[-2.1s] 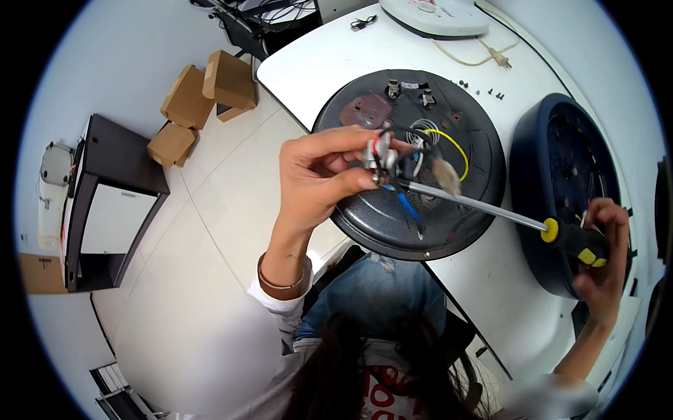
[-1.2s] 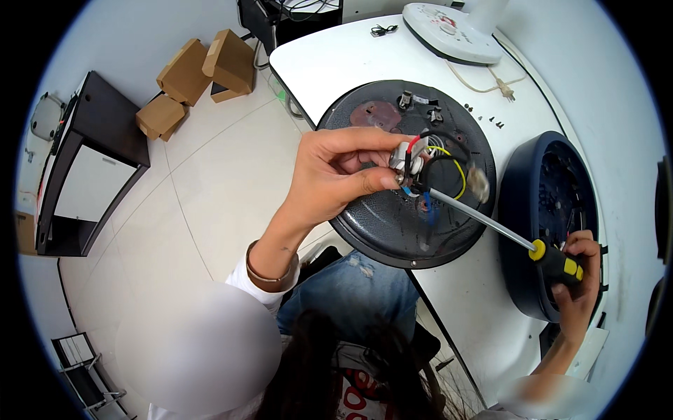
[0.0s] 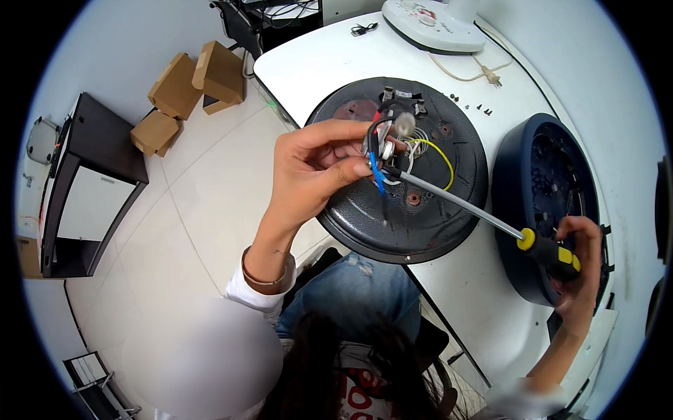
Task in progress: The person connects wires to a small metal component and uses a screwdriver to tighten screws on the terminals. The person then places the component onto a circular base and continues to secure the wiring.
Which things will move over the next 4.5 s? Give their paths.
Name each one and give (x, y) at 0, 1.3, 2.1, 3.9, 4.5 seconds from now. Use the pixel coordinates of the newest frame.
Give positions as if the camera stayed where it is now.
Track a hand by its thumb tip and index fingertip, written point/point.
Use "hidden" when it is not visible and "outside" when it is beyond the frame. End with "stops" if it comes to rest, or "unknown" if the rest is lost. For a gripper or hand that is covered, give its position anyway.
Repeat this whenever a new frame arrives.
black and yellow screwdriver: (511, 231) (506, 242) (505, 236) (501, 247) (503, 246)
small metal thermostat: (383, 149) (386, 157) (384, 152) (389, 152) (394, 159)
black, red and blue wire lead: (374, 152) (371, 167) (379, 163) (402, 180) (392, 224)
left hand: (369, 174)/(376, 126) (369, 175)/(377, 129) (369, 173)/(379, 122) (383, 179)/(384, 129) (380, 188)/(386, 138)
right hand: (564, 274)/(557, 239) (570, 285)/(557, 247) (567, 271)/(551, 252) (540, 291)/(538, 266) (550, 282)/(545, 258)

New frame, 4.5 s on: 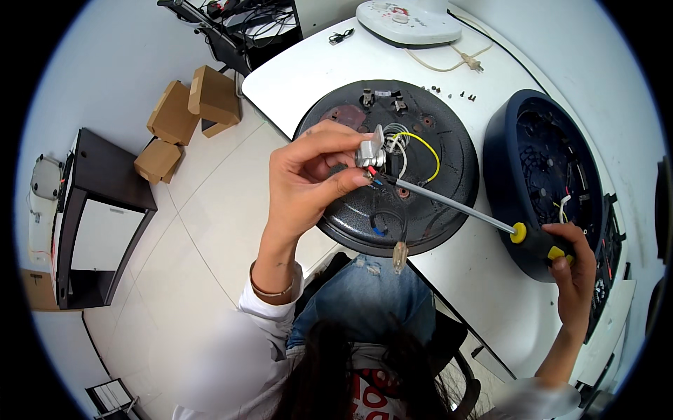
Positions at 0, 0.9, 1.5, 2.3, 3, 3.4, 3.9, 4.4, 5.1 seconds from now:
black and yellow screwdriver: (501, 226) (494, 229) (503, 228) (504, 228) (505, 227) (506, 237) (501, 259) (497, 233) (510, 304)
small metal thermostat: (374, 154) (366, 159) (376, 156) (369, 141) (379, 159) (355, 176) (343, 179) (332, 174) (324, 183)
black, red and blue wire lead: (381, 215) (345, 231) (346, 229) (358, 208) hidden hidden (367, 224) (366, 223) (373, 219)
left hand: (366, 183)/(364, 136) (347, 170)/(369, 134) (350, 186)/(371, 121) (350, 184)/(359, 108) (369, 190)/(371, 128) (353, 203)/(344, 171) (334, 205)/(321, 170) (326, 196)/(311, 165) (334, 193)/(319, 154)
right hand: (553, 255)/(546, 232) (554, 261)/(549, 233) (556, 266)/(561, 231) (542, 279)/(565, 232) (562, 270)/(564, 233) (558, 276)/(575, 252) (539, 314)/(560, 250) (572, 263)/(554, 241) (523, 343)/(534, 326)

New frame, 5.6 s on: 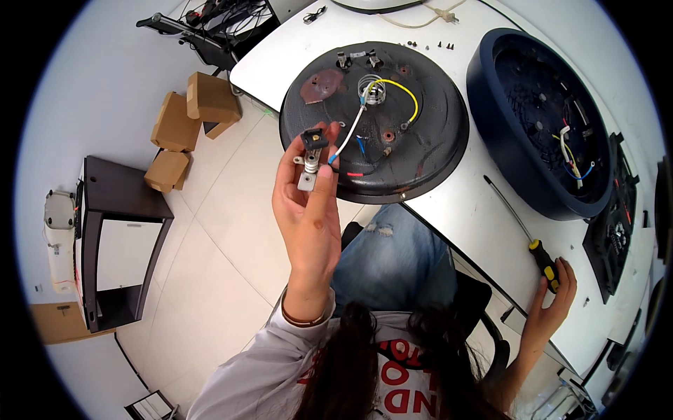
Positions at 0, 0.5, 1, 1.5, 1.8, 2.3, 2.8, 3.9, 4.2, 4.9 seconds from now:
small metal thermostat: (311, 161) (319, 173) (341, 179) (364, 187) (367, 186) (347, 173) (343, 175) (371, 183) (374, 184) (363, 179)
black, red and blue wire lead: (365, 170) (368, 172) (382, 184) (415, 170) (412, 170) (405, 181) (400, 180) (417, 188) (418, 189) (421, 172)
left hand: (330, 161)/(311, 130) (339, 174)/(305, 139) (362, 184)/(326, 145) (389, 197)/(352, 152) (384, 199)/(358, 154) (361, 188)/(328, 144) (361, 186)/(328, 139) (379, 216)/(358, 152) (381, 217)/(359, 152) (369, 210)/(346, 147)
right hand: (547, 282)/(559, 261) (426, 204)/(428, 171) (387, 163)/(391, 150) (420, 138)/(427, 125) (415, 130)/(421, 122) (410, 134)/(411, 123) (418, 176)/(416, 146) (399, 194)/(404, 184) (400, 191)/(406, 183) (466, 180)/(469, 166)

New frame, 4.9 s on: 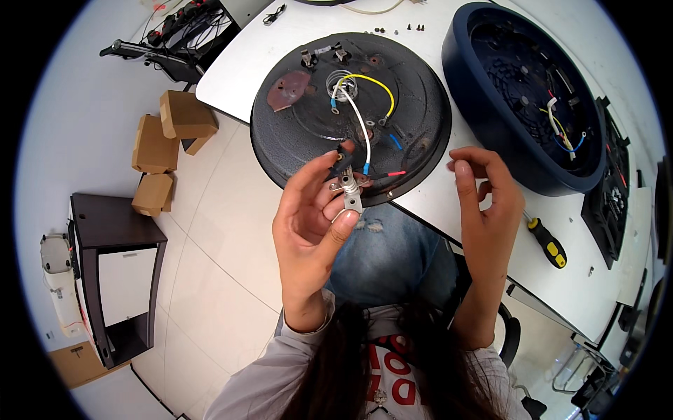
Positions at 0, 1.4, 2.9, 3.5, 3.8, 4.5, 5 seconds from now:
small metal thermostat: (348, 182) (362, 191) (363, 184) (376, 180) (377, 182) (362, 174) (347, 171)
black, red and blue wire lead: (407, 166) (401, 186) (420, 149) (417, 140) (420, 149) (424, 197) (398, 206)
left hand: (358, 213)/(326, 151) (379, 218)/(350, 159) (384, 200)/(343, 165) (398, 192)/(370, 159) (394, 197)/(352, 155) (369, 196)/(338, 154) (355, 187)/(325, 147)
right hand: (454, 167)/(456, 152) (407, 189)/(402, 170) (435, 173)/(432, 152) (436, 177)/(432, 156) (439, 189)/(433, 169) (436, 240)/(426, 219) (381, 259)/(373, 236)

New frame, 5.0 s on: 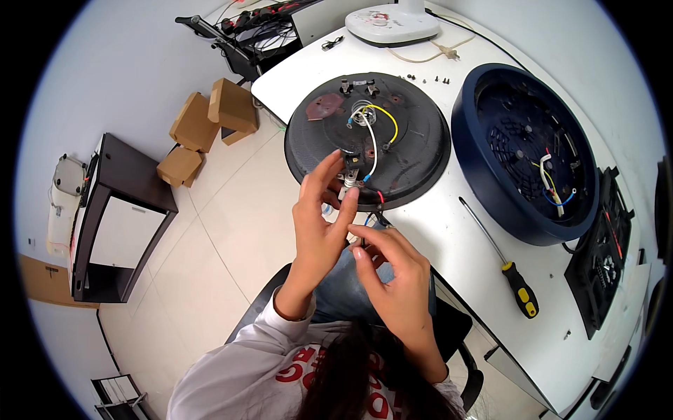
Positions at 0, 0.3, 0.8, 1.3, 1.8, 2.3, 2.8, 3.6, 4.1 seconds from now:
small metal thermostat: (350, 177) (334, 169) (332, 145) (344, 152) (340, 161) (345, 163) (360, 165) (349, 161) (353, 156)
black, red and blue wire lead: (381, 212) (359, 218) (330, 205) (357, 208) (361, 213) (350, 212) (362, 213) stops
yellow wire: (389, 115) (389, 115) (389, 115) (389, 115) (389, 115) (389, 115) (389, 106) (341, 117) (350, 117)
left hand: (353, 192)/(338, 154) (348, 178)/(321, 141) (332, 151)/(334, 130) (345, 154)/(349, 143) (341, 168)/(331, 144) (344, 169)/(338, 154) (356, 172)/(353, 155) (349, 163)/(340, 148) (350, 159)/(339, 140)
right hand: (356, 253)/(354, 231) (354, 260)/(350, 238) (357, 261)/(355, 217) (396, 244)/(397, 207) (408, 225)/(407, 197) (419, 151)/(423, 135) (407, 118)/(409, 117) (341, 118)/(340, 105) (351, 119)/(349, 107)

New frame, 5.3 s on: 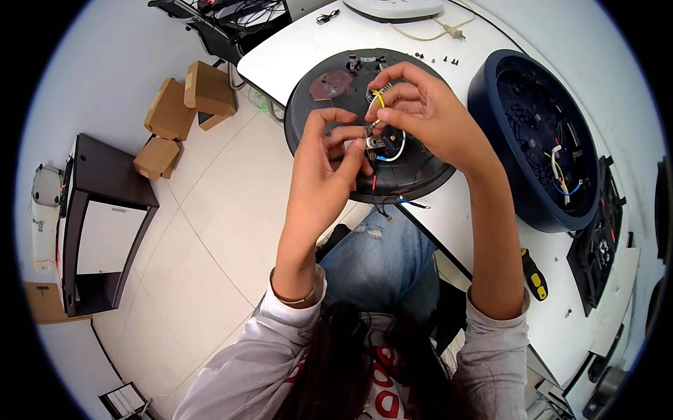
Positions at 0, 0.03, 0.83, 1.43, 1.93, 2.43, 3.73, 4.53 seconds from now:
small metal thermostat: (375, 143) (375, 143) (380, 144) (375, 146) (376, 147) (376, 142) (378, 148) (384, 157)
black, red and blue wire lead: (382, 202) (382, 202) (388, 202) (387, 203) (388, 202) (391, 200) hidden (415, 188)
yellow wire: (381, 101) (381, 101) (390, 103) (390, 106) (389, 109) (385, 111) (391, 113) (408, 108)
left hand: (361, 142)/(349, 120) (361, 141)/(348, 119) (369, 134)/(352, 115) (361, 136)/(354, 120) (371, 131)/(353, 117) (368, 129)/(349, 116) (369, 136)/(370, 129) (384, 168)/(375, 140)
right hand: (381, 116)/(376, 91) (380, 117)/(376, 91) (383, 123)/(392, 92) (384, 124)/(390, 94) (383, 126)/(387, 98) (462, 192)/(464, 167) (395, 155)/(397, 146) (435, 173)/(436, 154)

